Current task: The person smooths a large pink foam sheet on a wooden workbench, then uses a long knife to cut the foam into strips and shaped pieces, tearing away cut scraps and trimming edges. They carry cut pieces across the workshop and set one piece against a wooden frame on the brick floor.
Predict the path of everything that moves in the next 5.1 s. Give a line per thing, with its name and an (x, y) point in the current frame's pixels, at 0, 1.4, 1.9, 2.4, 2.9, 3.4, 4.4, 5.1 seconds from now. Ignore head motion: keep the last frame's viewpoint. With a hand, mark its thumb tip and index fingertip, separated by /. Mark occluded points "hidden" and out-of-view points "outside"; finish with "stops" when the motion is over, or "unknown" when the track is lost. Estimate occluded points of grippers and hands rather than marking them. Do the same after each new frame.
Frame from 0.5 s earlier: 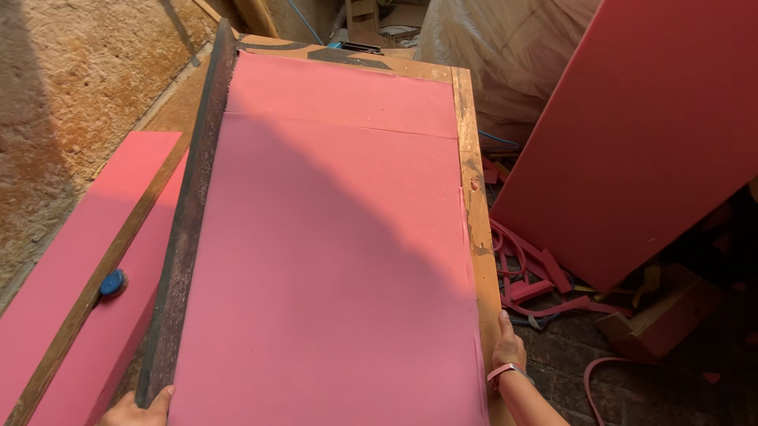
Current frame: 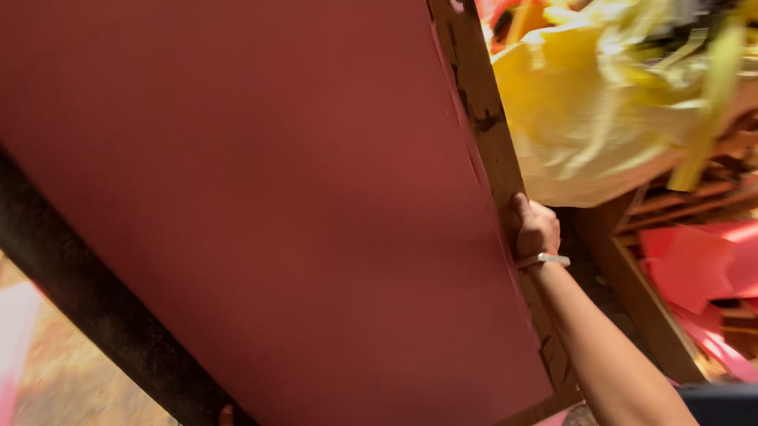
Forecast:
wooden panel covered with pink foam: (284, 178) (532, 202) (600, 185) (556, 172) (591, 402) stops
right hand: (518, 196)/(518, 218) (699, 236)/(686, 246) (714, 319)/(703, 322) (607, 327)/(600, 326) (637, 352)/(629, 349) outside outside outside

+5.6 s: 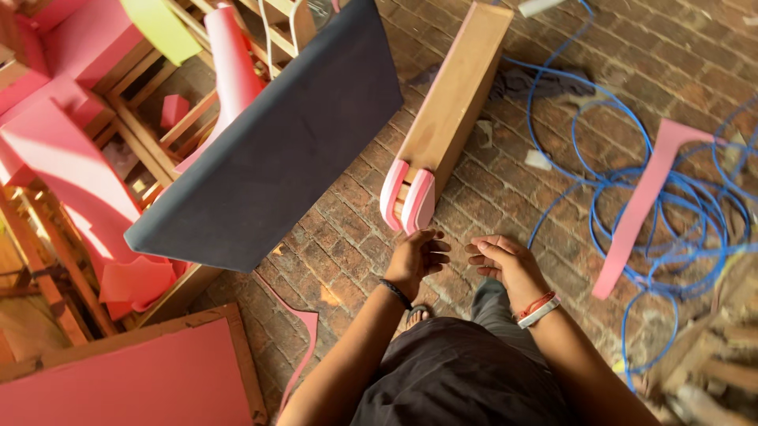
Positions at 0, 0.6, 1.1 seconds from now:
left hand: (426, 230)/(439, 235) (438, 167)/(448, 168) (410, 166)/(417, 165)
right hand: (484, 243)/(474, 240) (537, 120)/(526, 126) (492, 141)/(484, 146)

